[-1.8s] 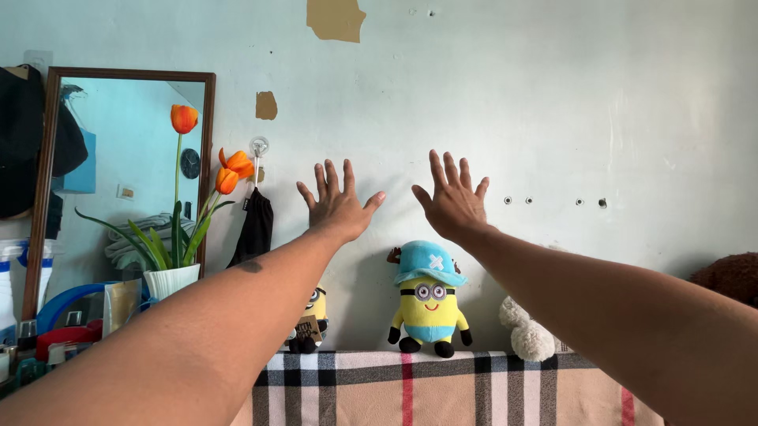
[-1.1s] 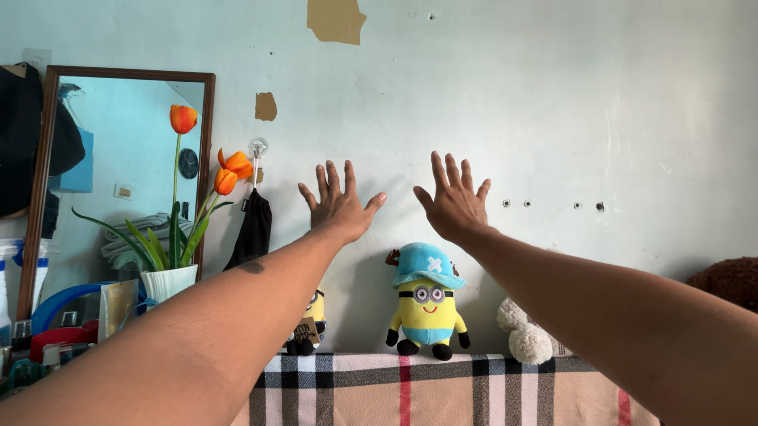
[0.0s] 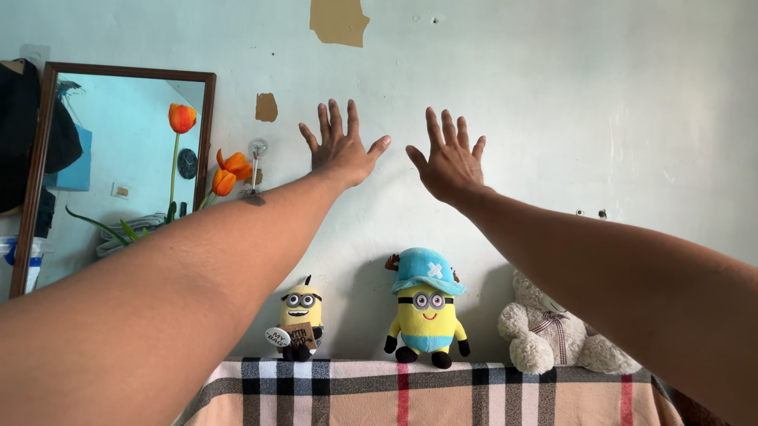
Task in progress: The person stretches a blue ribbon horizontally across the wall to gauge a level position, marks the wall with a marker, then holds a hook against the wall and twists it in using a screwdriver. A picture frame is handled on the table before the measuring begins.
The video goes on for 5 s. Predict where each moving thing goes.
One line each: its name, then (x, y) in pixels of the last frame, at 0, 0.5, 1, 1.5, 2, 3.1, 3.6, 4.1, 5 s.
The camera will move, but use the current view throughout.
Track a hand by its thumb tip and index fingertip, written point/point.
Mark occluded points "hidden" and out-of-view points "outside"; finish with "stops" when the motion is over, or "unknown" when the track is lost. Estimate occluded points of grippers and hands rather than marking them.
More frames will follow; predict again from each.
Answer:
left hand: (387, 141)/(349, 103) (272, 120)/(324, 118) (323, 94)/(304, 95) (417, 161)/(410, 185) outside unknown
right hand: (408, 149)/(431, 110) (502, 127)/(450, 130) (451, 118)/(451, 131) (460, 181)/(473, 186) outside unknown

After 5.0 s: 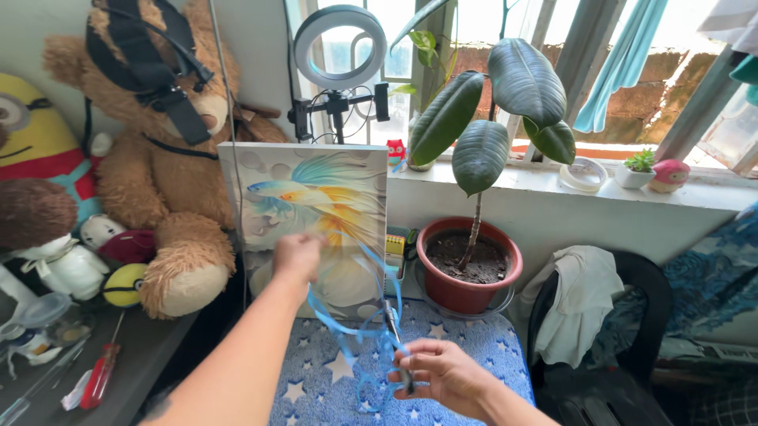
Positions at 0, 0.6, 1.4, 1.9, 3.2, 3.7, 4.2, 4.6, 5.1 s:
long blue ribbon: (355, 330) (284, 307) hidden hidden hidden hidden hidden hidden hidden
black marker: (399, 347) (418, 384) hidden hidden hidden hidden hidden hidden hidden
left hand: (321, 240)/(322, 245) (204, 175)/(208, 185) unknown
right hand: (407, 359)/(401, 356) (431, 400)/(430, 387) unknown

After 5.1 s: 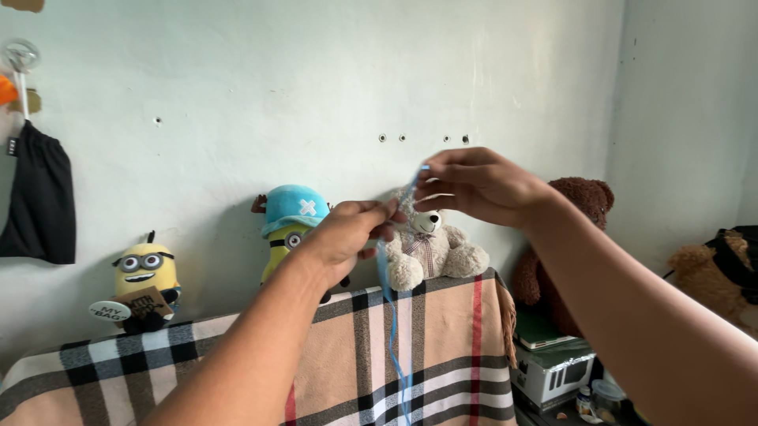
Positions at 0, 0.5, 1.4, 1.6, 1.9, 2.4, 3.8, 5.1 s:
long blue ribbon: (386, 272) (378, 263) (382, 363) (356, 336) (398, 263) (366, 252) (228, 78) outside
left hand: (391, 205)/(401, 224) (336, 249)/(334, 264) (269, 253)/(264, 263) (354, 261)/(367, 265) (205, 242)/(192, 254) (313, 251)/(320, 268) (171, 79)/(180, 94) outside
right hand: (440, 165)/(424, 175) (505, 226)/(499, 222) (415, 267)/(423, 292) (383, 229)/(386, 252) (479, 244)/(480, 255) (522, 197)/(510, 202) (269, 69)/(274, 86) outside

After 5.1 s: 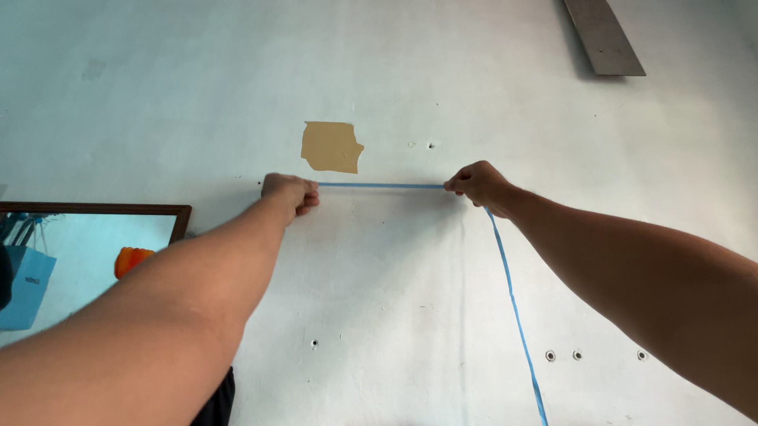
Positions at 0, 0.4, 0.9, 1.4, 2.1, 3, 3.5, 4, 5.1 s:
long blue ribbon: (391, 186) (390, 175) (374, 154) (375, 151) (372, 150) (361, 147) (347, 192) (348, 217) (348, 224)
left hand: (315, 186)/(314, 189) (308, 174)/(307, 175) (282, 151)/(281, 156) (277, 149)/(278, 153) (270, 147)/(271, 151) (231, 142)/(226, 145) (210, 192)/(193, 189) (190, 221)/(187, 219) (188, 219)/(186, 220)
right hand: (445, 187)/(450, 194) (440, 175)/(451, 181) (421, 154)/(431, 158) (424, 150)/(437, 153) (425, 149)/(435, 156) (427, 147)/(439, 153) (436, 187)/(447, 191) (428, 213)/(438, 217) (429, 225)/(440, 231)

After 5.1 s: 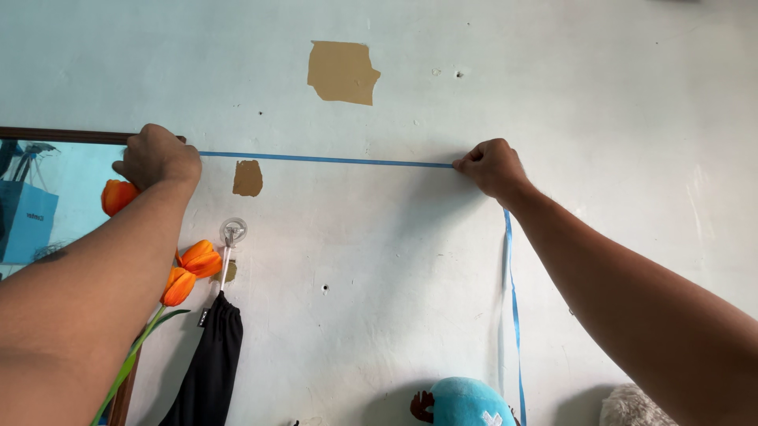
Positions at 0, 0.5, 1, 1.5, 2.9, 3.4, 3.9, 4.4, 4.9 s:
long blue ribbon: (361, 162) (365, 144) (371, 77) (366, 76) (368, 76) (419, 140) hidden hidden hidden
left hand: (180, 153)/(178, 154) (186, 132)/(171, 127) (217, 71)/(213, 77) (215, 68)/(209, 76) (220, 67)/(211, 76) (259, 59)/(244, 67) outside unknown
right hand: (453, 165)/(465, 174) (456, 141)/(468, 144) (453, 73)/(478, 69) (455, 77)/(473, 78) (452, 74)/(476, 73) (464, 103)/(472, 115) outside unknown

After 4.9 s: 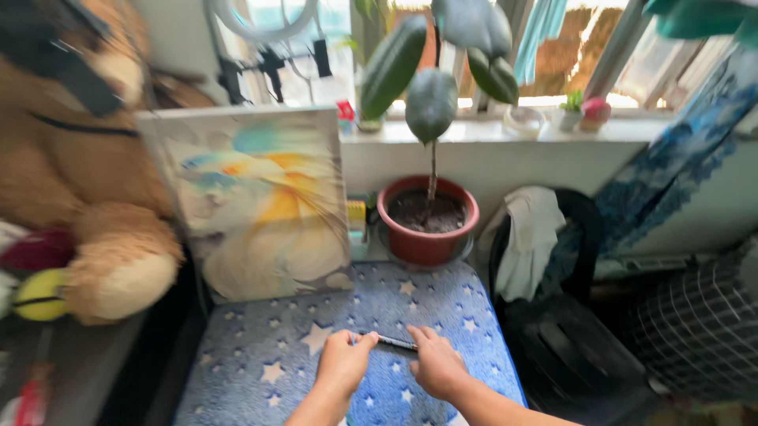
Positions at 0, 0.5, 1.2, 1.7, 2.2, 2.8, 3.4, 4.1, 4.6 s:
long blue ribbon: (352, 340) (393, 332) hidden hidden hidden hidden hidden hidden hidden
left hand: (374, 335)/(366, 352) (394, 341)/(396, 324) unknown
right hand: (416, 368)/(412, 329) (399, 342)/(400, 331) unknown

